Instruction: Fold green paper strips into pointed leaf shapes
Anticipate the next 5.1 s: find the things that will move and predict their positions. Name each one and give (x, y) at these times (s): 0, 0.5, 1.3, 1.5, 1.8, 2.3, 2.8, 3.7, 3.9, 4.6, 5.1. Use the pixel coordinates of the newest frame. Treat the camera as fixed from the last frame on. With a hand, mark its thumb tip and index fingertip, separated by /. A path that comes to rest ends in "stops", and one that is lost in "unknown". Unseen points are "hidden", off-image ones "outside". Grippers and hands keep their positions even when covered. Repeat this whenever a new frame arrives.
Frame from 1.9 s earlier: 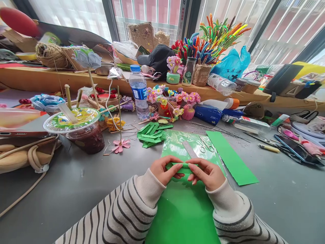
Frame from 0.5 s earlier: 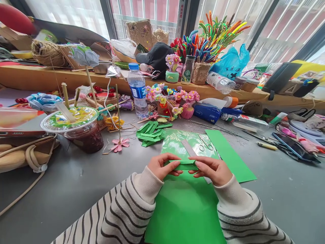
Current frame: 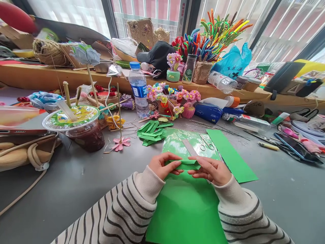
folded green paper strip: (186, 165) (186, 166) (185, 167) (185, 168) (185, 168) (185, 167) (186, 167) (185, 164) (184, 156) (187, 169) (188, 169)
left hand: (183, 163)/(181, 160) (184, 165)/(183, 162) (184, 163)/(182, 164) (184, 164)/(182, 165) (184, 165)/(182, 165) (183, 163)/(181, 164) (183, 164)/(181, 164) (182, 161)/(180, 160) (181, 158)/(178, 156) (192, 169)/(190, 171) (192, 172)/(187, 173)
right hand: (196, 160)/(190, 159) (193, 163)/(189, 162) (192, 163)/(187, 163) (190, 163)/(186, 167) (189, 164)/(186, 167) (191, 161)/(188, 167) (191, 161)/(189, 165) (196, 162)/(192, 157) (196, 161)/(194, 154) (191, 162)/(194, 173) (190, 161)/(195, 171)

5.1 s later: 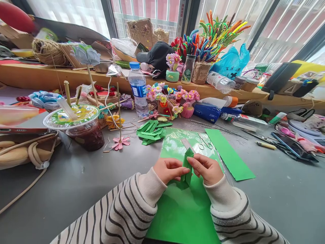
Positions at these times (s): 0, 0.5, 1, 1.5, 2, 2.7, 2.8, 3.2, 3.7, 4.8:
right hand: (189, 159)/(194, 169) (184, 157)/(183, 159) (186, 155)/(181, 158) (195, 154)/(196, 153) (188, 157)/(191, 161) (192, 155)/(194, 154) (195, 152)/(193, 150) (187, 158)/(188, 164) (188, 157)/(190, 165) (189, 157)/(189, 159)

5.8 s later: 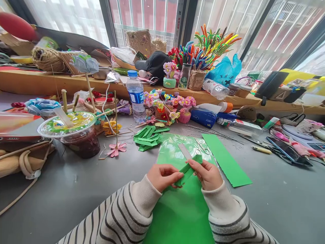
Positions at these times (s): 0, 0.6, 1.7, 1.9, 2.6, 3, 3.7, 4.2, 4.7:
folded green paper strip: (188, 170) (183, 168) (181, 167) (179, 168) (178, 168) (180, 169) (181, 168) (182, 167) (181, 173)
left hand: (184, 175)/(181, 178) (183, 170)/(180, 173) (176, 163)/(176, 167) (177, 164)/(175, 165) (174, 161)/(174, 165) (179, 166)/(177, 166) (179, 170)/(179, 166) (178, 170)/(177, 167) (179, 174)/(180, 168)
right hand: (189, 162)/(190, 166) (185, 164)/(189, 172) (189, 163)/(189, 166) (184, 167)/(185, 171) (188, 166)/(185, 168) (187, 168)/(184, 165) (186, 172)/(184, 167) (187, 171)/(187, 169) (185, 174)/(182, 173)

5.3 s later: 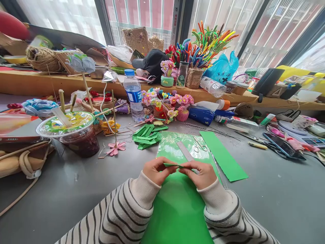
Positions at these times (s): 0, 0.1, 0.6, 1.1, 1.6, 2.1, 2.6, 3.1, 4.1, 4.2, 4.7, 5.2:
folded green paper strip: (179, 166) (179, 165) (177, 162) (176, 163) (175, 162) (171, 159) (173, 161) (175, 164) (182, 157) (184, 156) (188, 153) (181, 158)
folded green paper leaf: hidden hidden hidden hidden hidden hidden hidden hidden (146, 137) (152, 140) (172, 154) (175, 157)
left hand: (178, 168)/(176, 165) (178, 168)/(177, 165) (174, 161)/(170, 163) (169, 156)/(168, 157) (175, 162)/(174, 160) (170, 157)/(168, 156) (174, 164)/(174, 157) (179, 168)/(177, 165) (148, 140)/(147, 139) (158, 143)/(158, 145) (176, 149)/(181, 153) (181, 160)/(184, 154)
right hand: (180, 170)/(178, 168) (180, 169)/(178, 168) (182, 169)/(182, 170) (181, 169)/(182, 172) (181, 172)/(181, 171) (189, 160)/(187, 161) (185, 164)/(186, 171) (183, 167)/(181, 167) (188, 162)/(187, 162) (188, 161)/(188, 161) (192, 157)/(191, 157) (183, 162)/(183, 162)

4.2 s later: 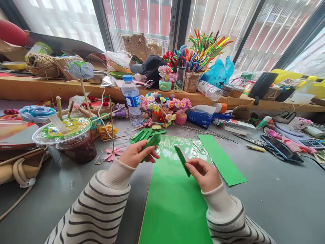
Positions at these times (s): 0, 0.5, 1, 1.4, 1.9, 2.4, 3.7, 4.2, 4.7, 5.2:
folded green paper strip: (182, 161) (187, 158) (179, 162) (179, 163) (178, 165) (181, 163) (178, 167) (176, 168) (174, 168) (176, 171)
folded green paper leaf: (151, 145) (170, 159) (173, 162) (175, 162) (175, 164) (174, 164) (177, 168) (175, 168) (174, 168) (175, 171)
left hand: (156, 147)/(157, 149) (175, 153)/(179, 157) (180, 164)/(182, 159) (177, 159)/(185, 157) (175, 159)/(184, 156) (175, 159)/(181, 156) (176, 160)/(182, 156) (179, 161)/(180, 160) (177, 160)/(176, 161) (178, 165)/(178, 164)
right hand: (187, 165)/(187, 166) (191, 161)/(190, 161) (182, 167)/(182, 167) (181, 168)/(182, 170) (181, 171)/(182, 172) (183, 169)/(183, 169) (180, 172)/(182, 176) (180, 173)/(179, 171) (177, 175)/(178, 177) (179, 177)/(181, 178)

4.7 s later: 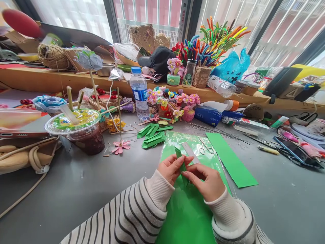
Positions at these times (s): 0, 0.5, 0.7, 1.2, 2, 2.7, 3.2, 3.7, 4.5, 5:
folded green paper strip: (182, 165) (183, 168) (182, 166) (181, 164) (178, 160) (182, 163) (176, 156) (175, 155) (172, 155) (172, 157)
folded green paper leaf: (181, 165) (183, 168) (181, 166) (181, 164) (177, 160) (182, 163) (176, 156) (175, 155) (172, 155) (172, 157)
folded green paper leaf: hidden hidden hidden hidden hidden hidden (154, 141) (155, 141) (182, 150) (191, 162)
left hand: (185, 158)/(184, 158) (186, 162)/(186, 161) (185, 159)/(184, 159) (186, 161)/(184, 158) (183, 159)/(181, 157) (187, 162)/(189, 162) (180, 157)/(185, 158) (149, 139)/(145, 137) (167, 152)/(168, 150) (181, 160)/(181, 157)
right hand: (185, 172)/(185, 175) (187, 175)/(188, 176) (186, 175)/(186, 171) (186, 172)/(187, 175) (190, 171)/(190, 173) (187, 172)/(186, 175) (184, 175)/(182, 175) (186, 174)/(182, 174) (190, 163)/(187, 161) (193, 163)/(192, 165)

